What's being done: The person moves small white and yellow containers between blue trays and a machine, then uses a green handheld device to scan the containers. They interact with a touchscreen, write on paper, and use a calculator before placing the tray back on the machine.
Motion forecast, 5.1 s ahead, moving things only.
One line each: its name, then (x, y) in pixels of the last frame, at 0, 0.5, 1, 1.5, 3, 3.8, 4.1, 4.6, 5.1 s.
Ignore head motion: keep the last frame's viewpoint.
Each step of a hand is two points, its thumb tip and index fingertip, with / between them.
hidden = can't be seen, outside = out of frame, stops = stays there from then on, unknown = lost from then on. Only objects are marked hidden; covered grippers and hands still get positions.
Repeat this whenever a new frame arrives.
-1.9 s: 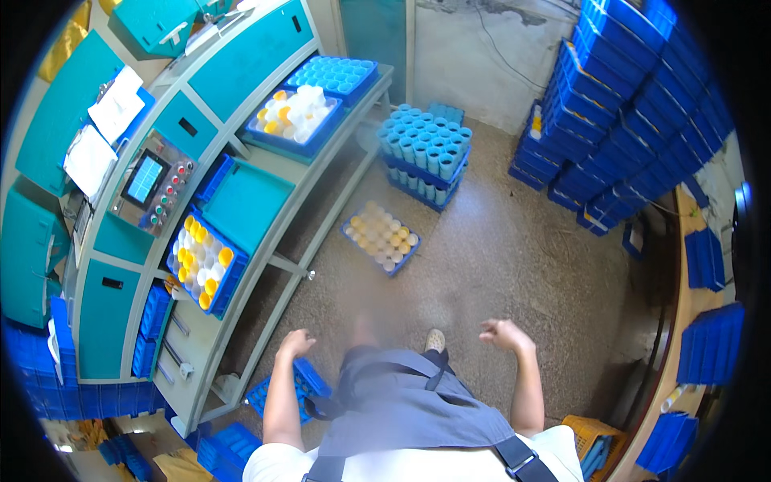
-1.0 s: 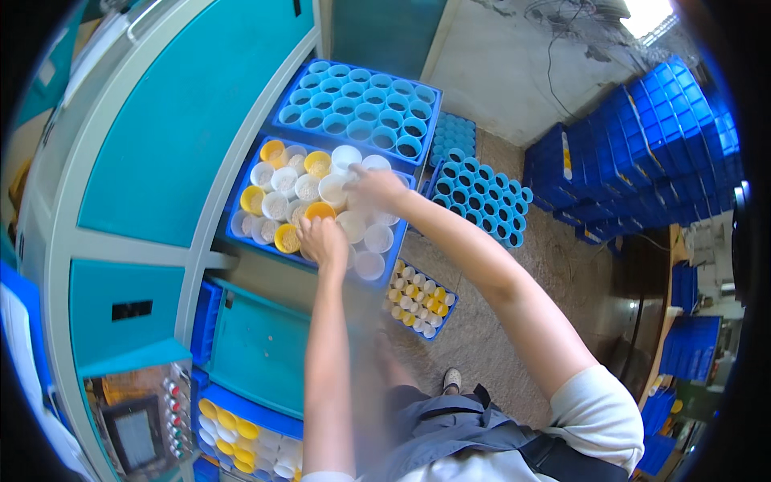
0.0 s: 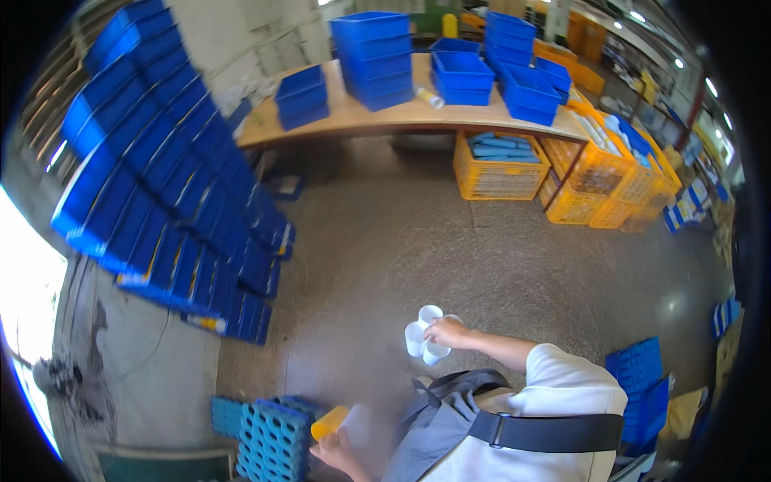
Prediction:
yellow and white cup pair: (341, 423) (371, 225) (446, 56) (448, 58) hidden hidden hidden hidden hidden
bunch of white cups: (430, 334) (452, 205) (487, 74) (464, 59) hidden hidden hidden hidden hidden
left hand: (339, 431)/(334, 435) (371, 234)/(365, 233) (437, 66)/(438, 62) (447, 62)/(445, 61) (372, 269)/(372, 278) (370, 479)/outside outside outside outside
right hand: (433, 341)/(427, 339) (456, 212)/(455, 208) (496, 82)/(497, 78) (463, 63)/(463, 63) (325, 234)/(320, 238) outside outside outside outside

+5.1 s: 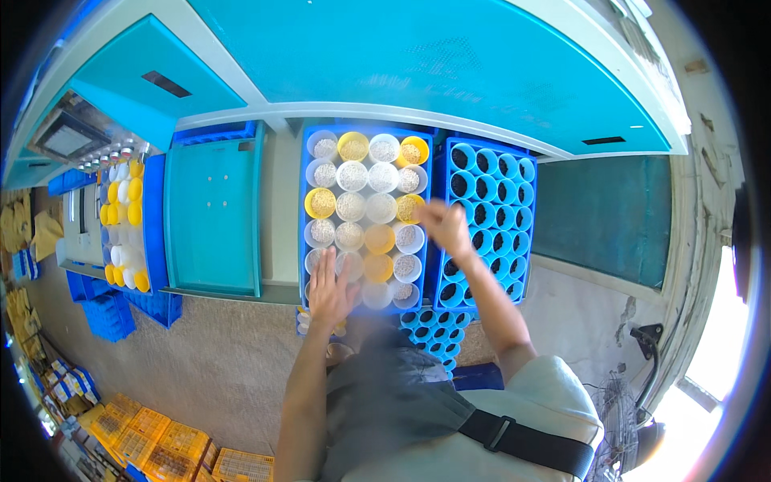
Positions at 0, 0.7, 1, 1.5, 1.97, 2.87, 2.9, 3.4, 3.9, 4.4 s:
bunch of filled white and yellow cups: (364, 265) (365, 263) (362, 295) (321, 382) (326, 322) stops
bunch of filled white and yellow cups: (366, 177) (366, 177) (366, 177) (366, 177) hidden hidden hidden (360, 179) (368, 199) (341, 370)
left hand: (355, 287)/(349, 257) (343, 274)/(356, 242) (344, 309)/(354, 284) (311, 384)/(313, 370) (312, 333)/(315, 319) (300, 362)/(298, 347) (300, 362)/(299, 347) (331, 216)/(330, 186) (343, 220)/(352, 188) (326, 379)/(329, 362)
right hand: (417, 215)/(416, 213) (382, 274)/(382, 246) (394, 312)/(397, 284) (335, 388)/(331, 375) (338, 333)/(337, 319) (332, 337)/(334, 322) (330, 339)/(332, 325) (393, 220)/(392, 195) (393, 225)/(395, 186) (365, 383)/(356, 362)

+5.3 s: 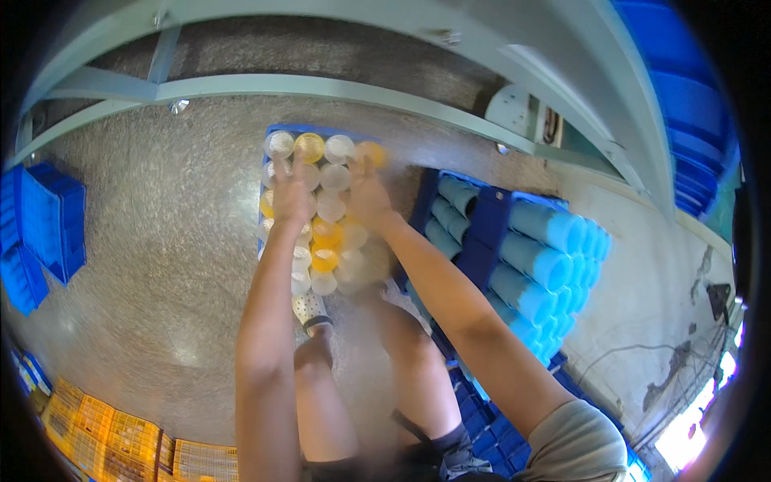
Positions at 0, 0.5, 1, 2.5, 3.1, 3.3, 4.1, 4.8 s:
bunch of filled light blue cups: (697, 150) (697, 150) (674, 132) (513, 345) (508, 338) (513, 351) (507, 357) (507, 357)
bunch of filled light blue cups: hidden hidden hidden hidden hidden hidden (679, 60) (669, 310)
right hand: (342, 200)/(350, 160) (705, 248)/(717, 228) (678, 166)/(684, 127) (552, 361)/(561, 338) (545, 378)/(560, 335) (554, 365)/(564, 332) (677, 87)/(676, 53) (653, 333)/(676, 296)

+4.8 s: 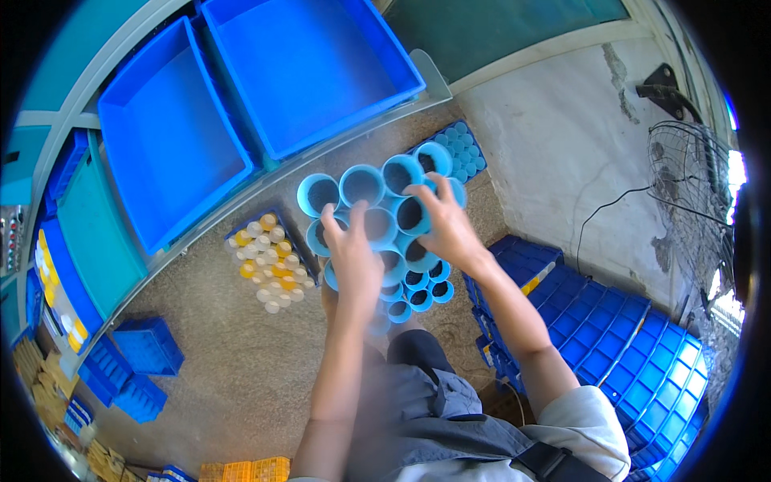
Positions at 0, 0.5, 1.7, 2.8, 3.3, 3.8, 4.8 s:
bunch of filled light blue cups: (383, 217) (370, 217) (363, 216) hidden hidden hidden hidden
blue plastic tray: (171, 135) (171, 135) (171, 135) (307, 442) outside outside outside
blue plastic tray: (311, 66) (311, 66) (311, 66) (350, 339) (284, 466) outside outside
left hand: (366, 254)/(363, 204) (356, 258)/(338, 210) (359, 250)/(343, 229) (360, 446)/(354, 440) outside outside outside
right hand: (428, 231)/(410, 191) (413, 227)/(390, 195) (402, 214)/(389, 181) (448, 336)/(438, 313) (307, 461)/(310, 456) outside outside

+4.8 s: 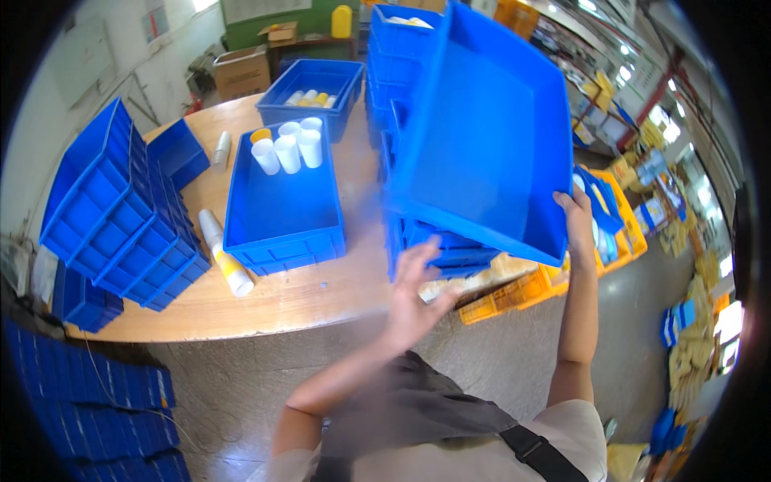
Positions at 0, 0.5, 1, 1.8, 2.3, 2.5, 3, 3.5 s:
blue plastic tray: (488, 135) (457, 160) (412, 245) hidden hidden hidden hidden hidden
left hand: (452, 288)/(432, 245) (429, 256)/(401, 233) (336, 361)/(297, 344) unknown
right hand: (553, 194)/(548, 179) (528, 153)/(526, 146) unknown

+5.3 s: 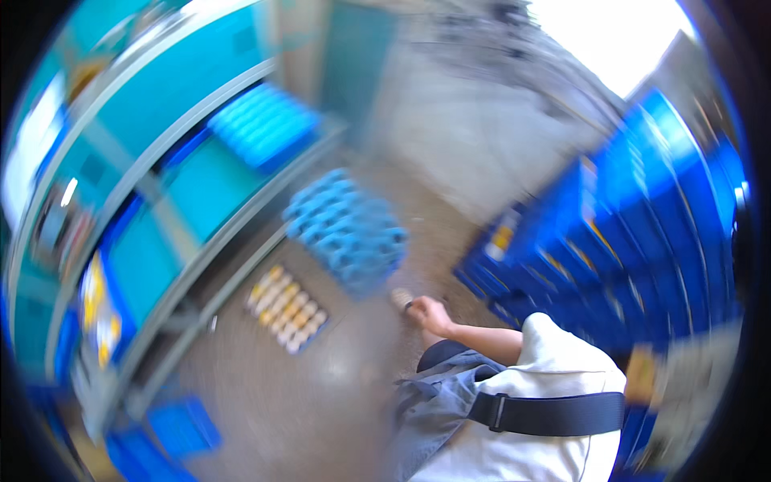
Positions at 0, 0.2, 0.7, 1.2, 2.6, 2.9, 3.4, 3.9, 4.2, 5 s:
green air blow gun: hidden hidden (646, 370) (646, 370) (613, 418) (608, 402) (575, 424) (518, 476) outside (532, 467)
blue tray of empty white and yellow cups: hidden hidden hidden hidden hidden (724, 223) (563, 422) outside outside outside
left hand: (365, 421)/(368, 422) (342, 394)/(345, 399) (430, 349)/(428, 351) (506, 391)/(500, 387) unknown
right hand: (422, 308)/(421, 300) (508, 358)/(507, 353) (577, 415)/(572, 417) (621, 372)/(615, 369) (623, 417)/(621, 414) (609, 408)/(615, 405) (566, 434)/(571, 424) outside/(518, 474) outside (534, 474)/(538, 463)

